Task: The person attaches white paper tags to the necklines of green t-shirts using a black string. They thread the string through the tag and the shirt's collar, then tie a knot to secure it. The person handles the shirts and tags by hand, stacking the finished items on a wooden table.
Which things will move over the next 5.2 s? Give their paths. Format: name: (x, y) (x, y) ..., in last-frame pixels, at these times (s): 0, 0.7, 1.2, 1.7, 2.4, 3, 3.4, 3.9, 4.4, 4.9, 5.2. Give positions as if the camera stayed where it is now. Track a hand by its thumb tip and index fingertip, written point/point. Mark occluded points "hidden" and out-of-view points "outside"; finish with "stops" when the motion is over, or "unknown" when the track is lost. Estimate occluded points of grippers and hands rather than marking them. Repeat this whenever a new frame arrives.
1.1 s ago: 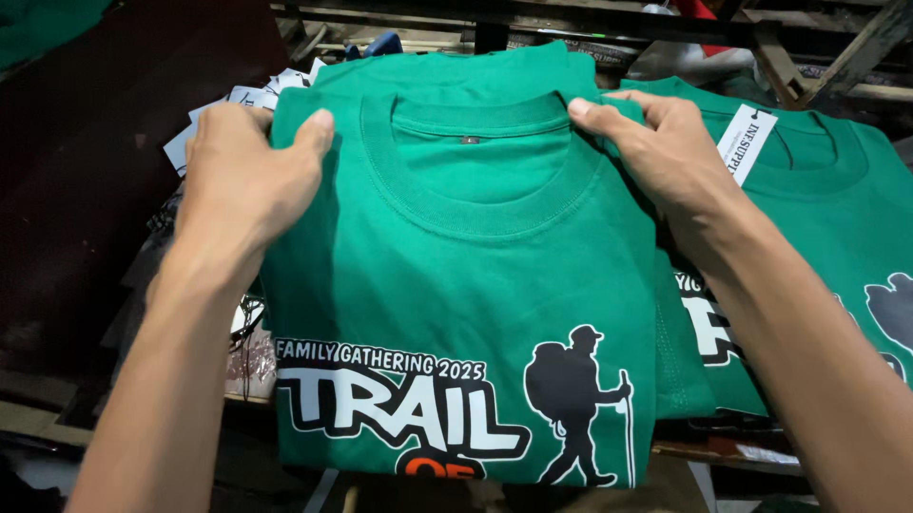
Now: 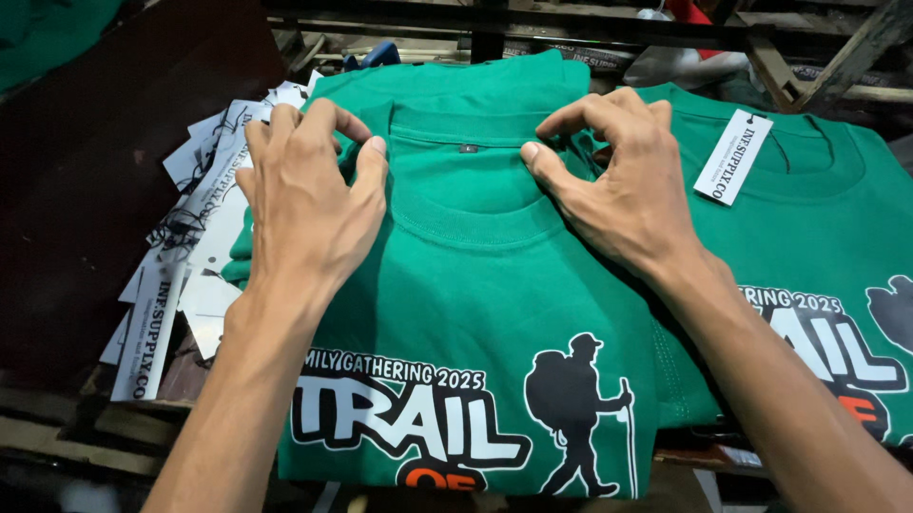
white paper tag with black string: hidden hidden (242, 142) (223, 111) (349, 143) (391, 130) (411, 131) (407, 131) (415, 155) (420, 177) (419, 185)
white paper tag: hidden hidden hidden hidden (328, 131) (328, 151) (238, 168) (234, 176) (228, 188) stops
left hand: (372, 143)/(362, 150) (235, 179)/(209, 195) (229, 158)/(226, 156) (217, 104)/(215, 108) (360, 114)/(356, 114) (353, 108)/(357, 122) (237, 148)/(217, 158) (267, 97)/(279, 121) (443, 113)/(422, 123) (461, 143)/(440, 124) (462, 150)/(451, 126)
right hand: (527, 151)/(540, 138) (526, 151)/(536, 143) (524, 151)/(535, 144) (525, 151)/(535, 144) (434, 127)/(438, 116) (443, 105)/(437, 104) (459, 105)/(453, 98) (461, 113)/(457, 107) (456, 123)/(450, 120) (465, 115)/(461, 92) (441, 109)/(452, 106)

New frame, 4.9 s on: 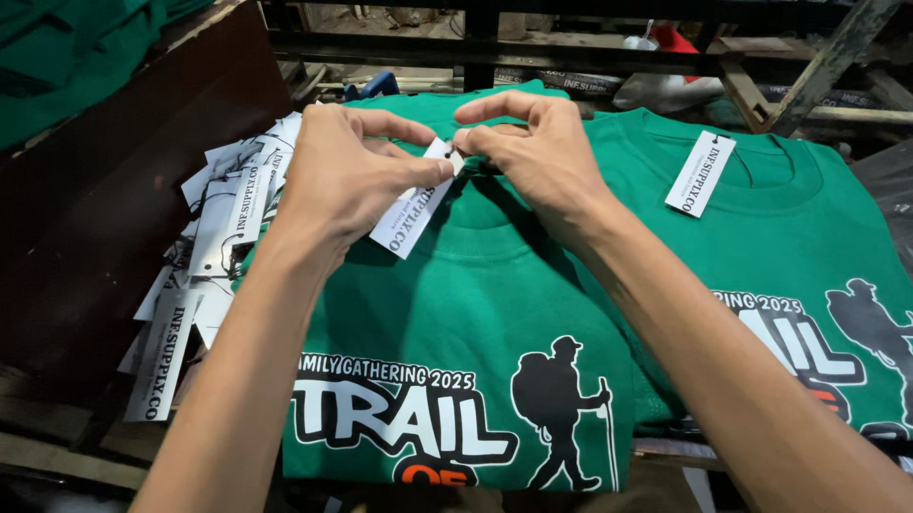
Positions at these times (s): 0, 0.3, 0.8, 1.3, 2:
white paper tag with black string: (415, 201) (415, 208) (410, 218) (416, 223) (427, 231)
left hand: (454, 168)/(433, 151) (455, 175)/(444, 153) (444, 187)/(447, 175) (450, 194)/(434, 208) (460, 190)/(445, 209)
right hand: (457, 142)/(453, 122) (434, 138)/(445, 135) (487, 121)/(468, 116) (505, 137)/(502, 141) (465, 167)/(456, 177)

